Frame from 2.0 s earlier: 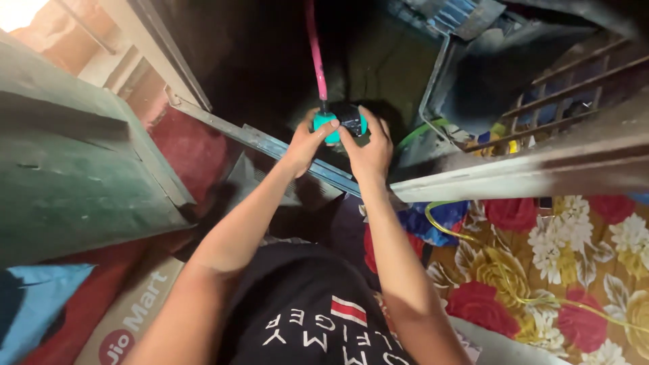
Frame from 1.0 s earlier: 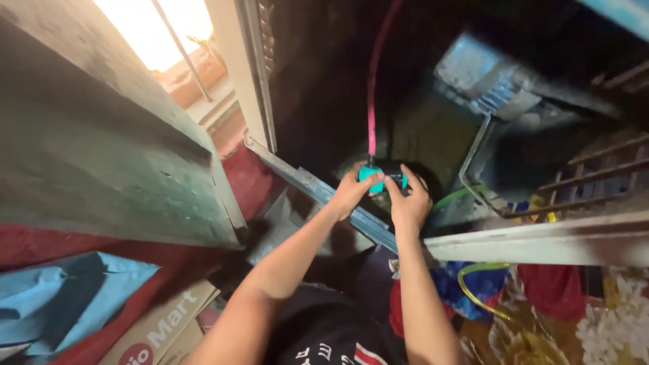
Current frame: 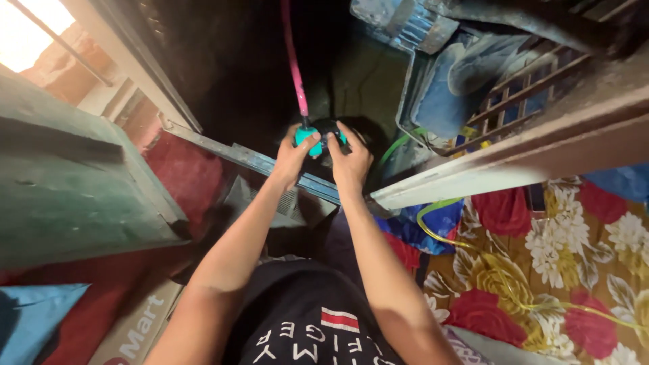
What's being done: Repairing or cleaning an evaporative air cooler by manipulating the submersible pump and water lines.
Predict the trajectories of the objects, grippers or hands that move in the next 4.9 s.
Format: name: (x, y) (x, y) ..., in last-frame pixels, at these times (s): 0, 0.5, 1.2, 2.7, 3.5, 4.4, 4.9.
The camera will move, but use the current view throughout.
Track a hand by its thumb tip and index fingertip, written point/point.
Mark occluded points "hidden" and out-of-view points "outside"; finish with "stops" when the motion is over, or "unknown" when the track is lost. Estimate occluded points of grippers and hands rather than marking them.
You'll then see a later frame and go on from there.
pink water hose: (291, 57) (290, 66) (282, 70) (285, 70) (369, 73) (356, 72) (343, 71)
left hand: (317, 134)/(312, 125) (313, 130)/(310, 123) (306, 127)/(306, 122) (314, 134)/(304, 119) (300, 126)/(310, 117) (311, 134)/(307, 112) (301, 125)/(294, 110)
right hand: (331, 133)/(340, 121) (341, 127)/(343, 120) (344, 139)/(344, 138) (350, 140)/(347, 140) (342, 138)/(323, 136) (332, 131)/(321, 132) (330, 132)/(331, 124)

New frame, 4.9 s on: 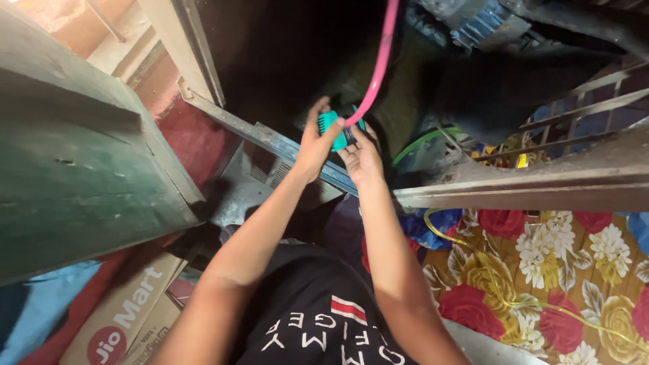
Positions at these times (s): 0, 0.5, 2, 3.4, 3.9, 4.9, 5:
teal and black submersible pump: (341, 129) (336, 128) (346, 133) (339, 123) (350, 132) (357, 123) (352, 122)
pink water hose: (382, 65) (302, 58) (339, 65) (327, 59) (325, 65) (342, 60) (338, 57)
left hand: (334, 117)/(325, 98) (315, 108)/(330, 104) (328, 111)/(337, 114) (318, 108)/(329, 106) (341, 119)/(346, 119) (332, 115)/(341, 104) (338, 132)/(337, 103)

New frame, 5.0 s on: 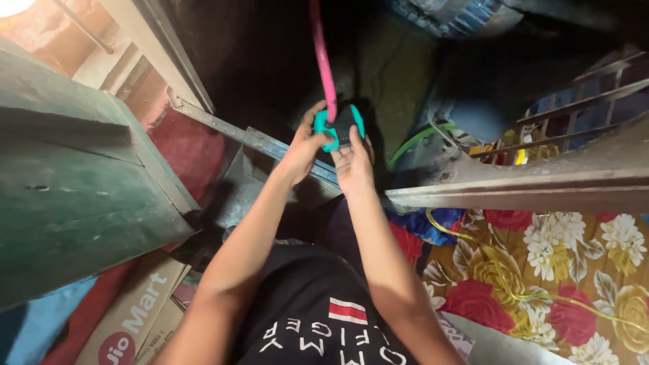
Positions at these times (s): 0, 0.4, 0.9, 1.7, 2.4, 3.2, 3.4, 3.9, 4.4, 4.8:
teal and black submersible pump: (339, 127) (327, 120) (341, 81) (333, 86) (336, 76) (331, 69) stops
pink water hose: (322, 59) (309, 55) (323, 16) (342, 12) stops
left hand: (329, 134)/(327, 104) (328, 141)/(315, 99) (339, 104)/(332, 74) (329, 80)/(331, 68) (321, 89)/(316, 61) (321, 112)/(324, 109) (329, 117)/(332, 113) (334, 141)/(336, 121) (353, 178)/(360, 153) (354, 202)/(355, 178)
right hand: (356, 128)/(352, 117) (331, 143)/(345, 122) (329, 153)/(345, 135) (332, 150)/(346, 133) (337, 145)/(347, 128) (334, 148)/(344, 133) (335, 139)/(337, 133) (337, 144)/(339, 123) (352, 189)/(356, 159) (358, 210)/(352, 190)

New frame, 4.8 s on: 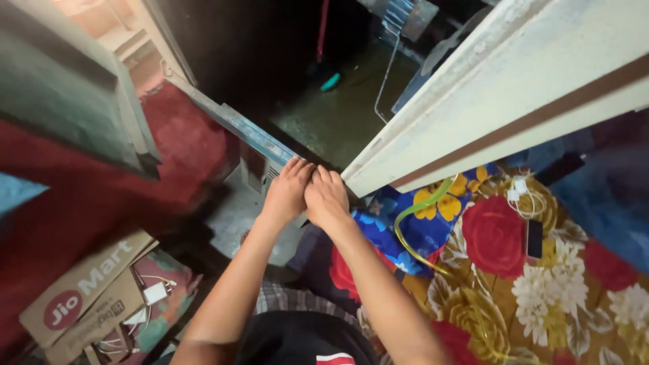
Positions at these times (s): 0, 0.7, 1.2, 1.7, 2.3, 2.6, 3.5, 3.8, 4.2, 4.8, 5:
teal and black submersible pump: (326, 76) (326, 76) (326, 76) (322, 77) (312, 81) (287, 93) (267, 97) stops
pink water hose: (322, 30) (322, 30) (322, 30) outside outside outside outside outside outside outside outside
left hand: (306, 187)/(311, 161) (290, 162)/(290, 133) (281, 126)/(275, 121) (279, 121)/(273, 119) (279, 115)/(275, 114) (263, 89)/(263, 78) (281, 107)/(264, 73) (279, 112)/(269, 75) (278, 105)/(276, 79) (260, 97)/(274, 79) (264, 99)/(275, 82)
right hand: (312, 200)/(310, 177) (305, 170)/(308, 144) (300, 94)/(315, 79) (309, 91)/(333, 70) (302, 92)/(324, 78) (275, 97)/(297, 93) (313, 47)/(310, 63) (316, 48)/(316, 75) (305, 41)/(312, 66) (308, 27)/(304, 55) (297, 24)/(293, 56)

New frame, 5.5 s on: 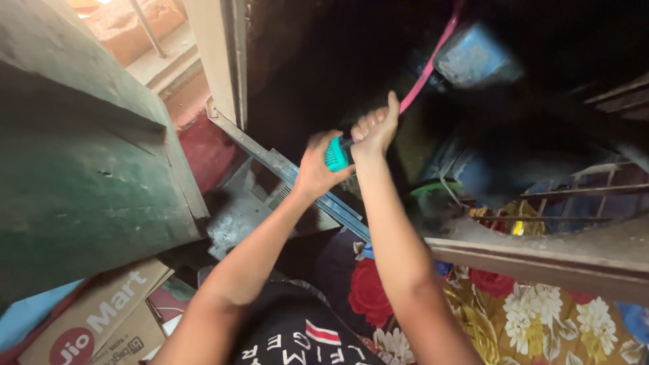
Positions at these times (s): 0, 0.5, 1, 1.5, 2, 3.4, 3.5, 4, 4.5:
pink water hose: (426, 73) (401, 73) (389, 74) (390, 77) (386, 83) stops
right hand: (392, 92)/(383, 122) (372, 102)/(375, 122) (373, 99)/(366, 111) (351, 141)/(357, 127) (349, 142)/(355, 132) (350, 139)/(351, 132) (349, 141)/(348, 133) (350, 142)/(354, 133) (351, 141)/(355, 133)

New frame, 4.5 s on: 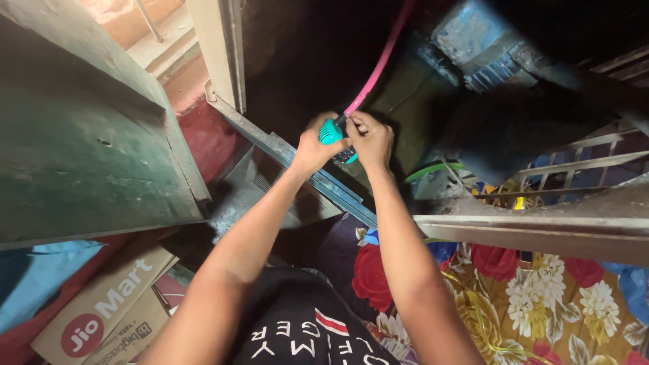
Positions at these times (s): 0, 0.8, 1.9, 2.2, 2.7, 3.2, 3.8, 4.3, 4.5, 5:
teal and black submersible pump: (338, 140) (341, 140) (337, 138) (336, 136) (342, 140) (342, 140) (357, 119) (365, 107) (375, 101) (389, 94)
pink water hose: (383, 59) (393, 58) (396, 59) (391, 59) (396, 63) (387, 68) (398, 62) (396, 51) (398, 44) (406, 45)
left hand: (348, 144)/(335, 117) (354, 149)/(336, 116) (353, 149)/(338, 116) (352, 148)/(334, 114) (352, 148)/(335, 111) (351, 144)/(336, 109) (353, 138)/(357, 100) (363, 94)/(362, 97) (366, 91)/(365, 98) (375, 90)/(375, 100)
right hand: (350, 120)/(354, 112) (349, 115)/(345, 115) (350, 112)/(345, 122) (348, 112)/(345, 115) (370, 123)/(369, 113) (363, 144)/(361, 140) (354, 158)/(366, 147) (364, 152)/(366, 144) stops

